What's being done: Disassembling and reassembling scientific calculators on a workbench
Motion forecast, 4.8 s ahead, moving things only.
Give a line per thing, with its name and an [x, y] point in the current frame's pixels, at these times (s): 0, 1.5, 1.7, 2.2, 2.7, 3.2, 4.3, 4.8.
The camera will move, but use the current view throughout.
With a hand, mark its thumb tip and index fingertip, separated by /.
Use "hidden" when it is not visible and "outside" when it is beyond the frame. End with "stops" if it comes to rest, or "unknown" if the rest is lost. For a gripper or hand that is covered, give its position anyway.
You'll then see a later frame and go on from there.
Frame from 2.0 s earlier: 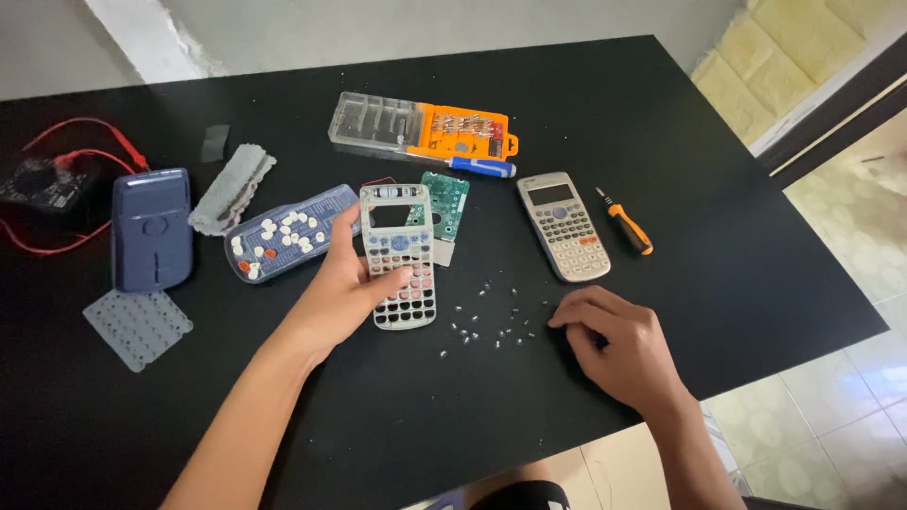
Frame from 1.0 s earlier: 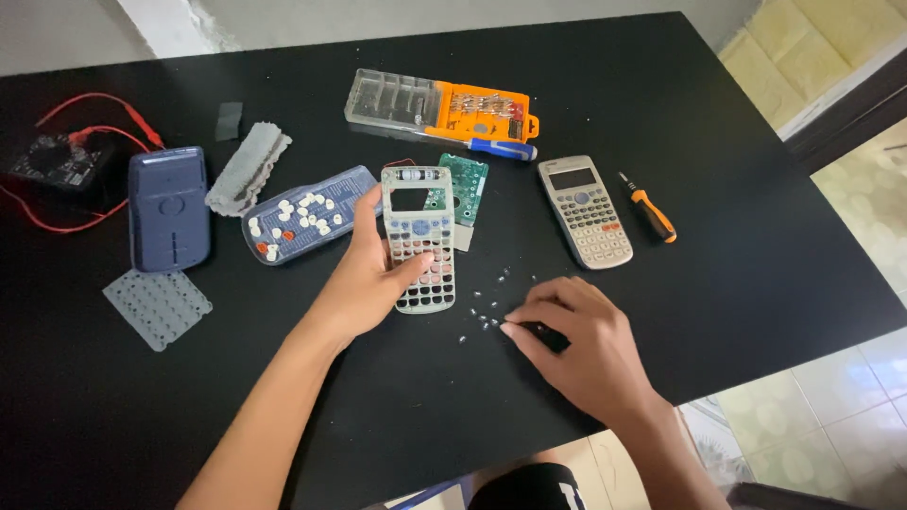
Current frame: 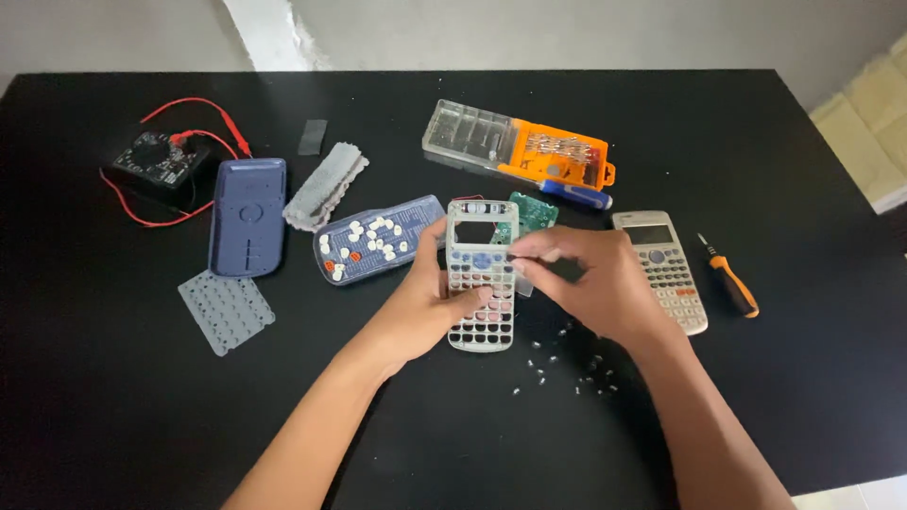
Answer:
right hand: [521, 265]/[513, 249] [516, 274]/[503, 282] [527, 262]/[507, 266] [524, 269]/[500, 279] [524, 274]/[507, 278] [537, 266]/[504, 271] [540, 262]/[519, 275] [540, 256]/[523, 269]

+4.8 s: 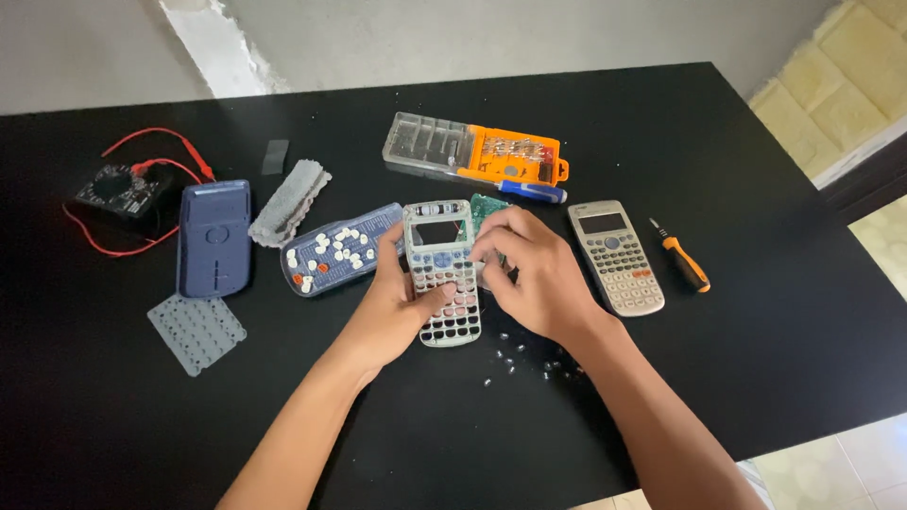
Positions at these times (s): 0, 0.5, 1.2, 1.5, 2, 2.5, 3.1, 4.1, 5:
left hand: [452, 282]/[412, 219] [445, 286]/[422, 219] [440, 295]/[429, 221] [436, 284]/[427, 224] [437, 289]/[414, 229] [453, 282]/[414, 219] [461, 290]/[429, 235] [448, 289]/[424, 236] [456, 280]/[424, 226]
right hand: [496, 249]/[480, 263] [437, 282]/[420, 255] [431, 282]/[428, 276] [434, 289]/[420, 279] [439, 284]/[421, 279] [596, 342]/[579, 337] [604, 356]/[605, 360] [600, 356]/[597, 352] [544, 335]/[542, 333]

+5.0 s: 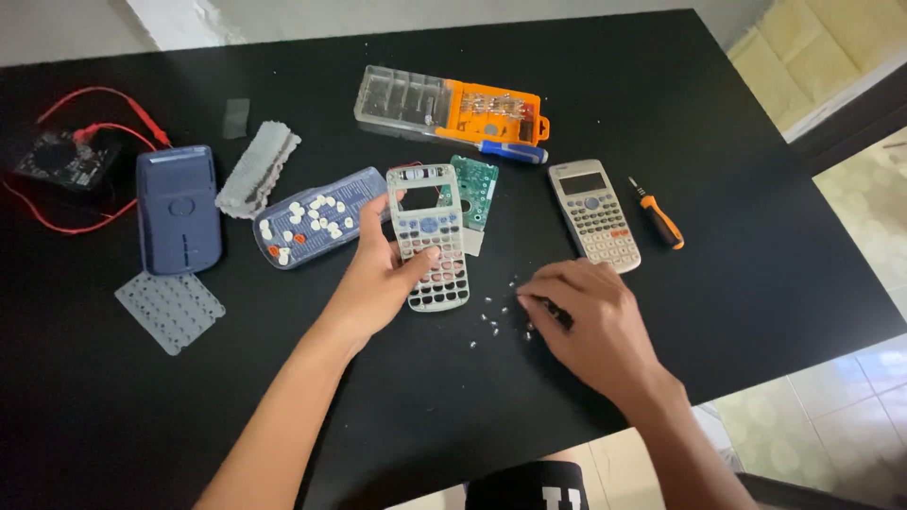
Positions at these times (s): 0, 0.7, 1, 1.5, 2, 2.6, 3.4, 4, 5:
small dark calculator key: hidden hidden hidden [527, 325] [444, 226] [413, 223] hidden hidden hidden
left hand: [438, 246]/[403, 191] [440, 248]/[406, 194] [439, 246]/[405, 191] [431, 251]/[398, 191] [442, 263]/[400, 193] [440, 268]/[399, 193] [441, 267]/[405, 192] [438, 262]/[399, 180] [430, 249]/[410, 195]
right hand: [526, 296]/[525, 295] [569, 283]/[563, 284] [554, 314]/[551, 306] [535, 325]/[529, 322] [456, 224]/[448, 223] [433, 226]/[417, 222] [414, 235]/[409, 239] [428, 232]/[406, 248] [448, 223]/[428, 240]

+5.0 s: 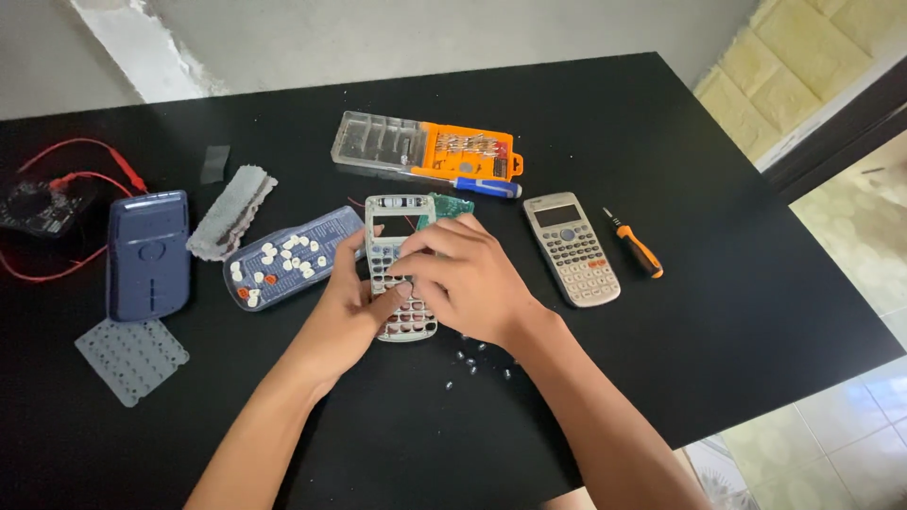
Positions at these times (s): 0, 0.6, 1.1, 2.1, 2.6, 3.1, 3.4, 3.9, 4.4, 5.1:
left hand: [402, 286]/[383, 233] [400, 304]/[384, 250] [409, 302]/[385, 243] [405, 293]/[380, 240] [409, 295]/[382, 237] [411, 293]/[385, 239] [407, 292]/[379, 240] stops
right hand: [417, 260]/[398, 277] [407, 263]/[395, 285] [416, 258]/[394, 280] [548, 362]/[542, 352] [570, 343]/[565, 332] [576, 330]/[573, 320] [573, 324]/[567, 315] [563, 329]/[558, 320] [528, 347]/[524, 335] [450, 308]/[440, 297]

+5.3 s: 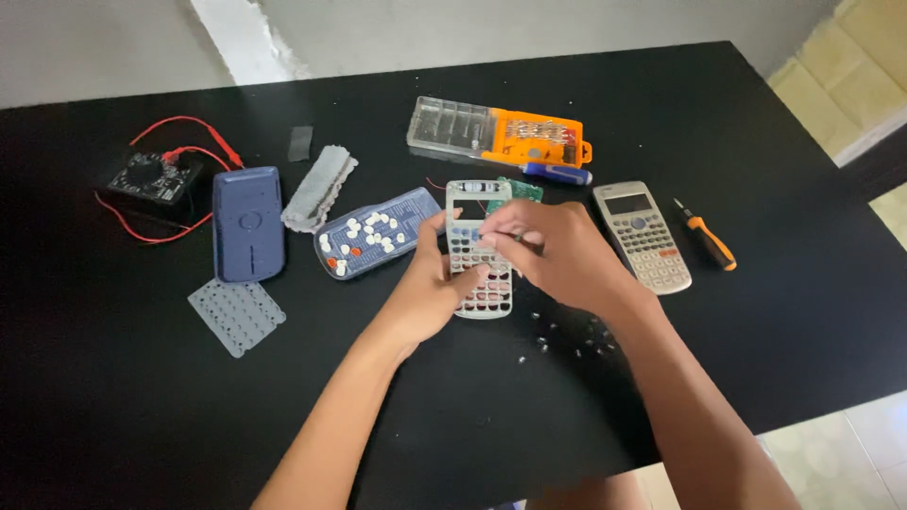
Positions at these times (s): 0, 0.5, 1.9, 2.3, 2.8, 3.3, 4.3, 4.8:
left hand: [485, 270]/[458, 217] [483, 270]/[461, 218] [475, 271]/[453, 221] [473, 261]/[457, 222] [479, 243]/[470, 206] [475, 246]/[475, 213] [473, 253]/[472, 218] [467, 253]/[467, 218]
right hand: [491, 239]/[483, 227] [475, 244]/[470, 245] [504, 248]/[483, 257] [507, 244]/[483, 256] [523, 234]/[493, 246] [510, 239]/[486, 253] [511, 239]/[491, 256] [519, 233]/[502, 245]

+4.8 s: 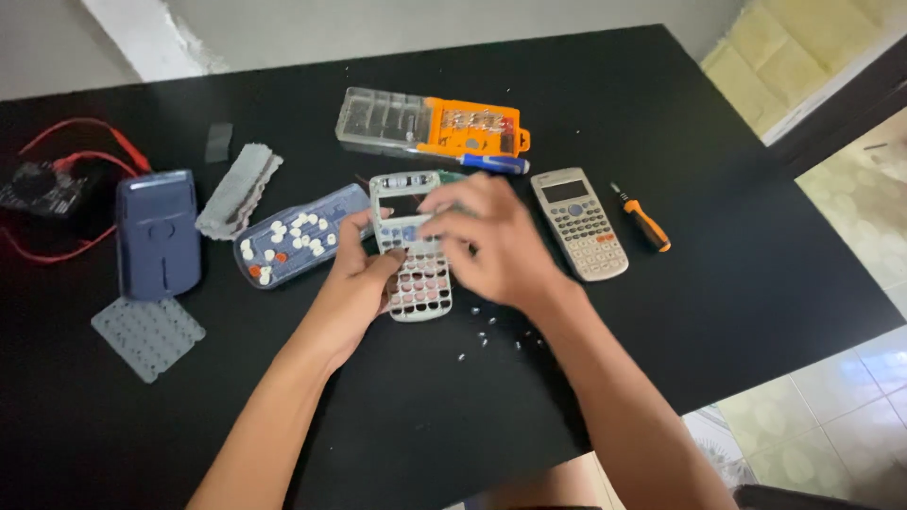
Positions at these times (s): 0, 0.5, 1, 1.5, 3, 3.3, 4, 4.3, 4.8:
small dark calculator key: hidden hidden [528, 339] [481, 286] [401, 243] hidden hidden hidden hidden
left hand: [397, 252]/[396, 214] [398, 249]/[396, 213] [402, 248]/[395, 209] [400, 251]/[391, 214] [392, 232]/[399, 202] [384, 232]/[392, 205] [391, 227]/[394, 197] [398, 229]/[391, 193] [422, 254]/[390, 203]
right hand: [448, 228]/[431, 241] [549, 275]/[527, 268] [536, 341]/[536, 334] [487, 294]/[485, 287] [421, 237]/[414, 244] [431, 237]/[412, 249] [435, 240]/[409, 249] [435, 242]/[414, 249] [554, 266]/[535, 262]

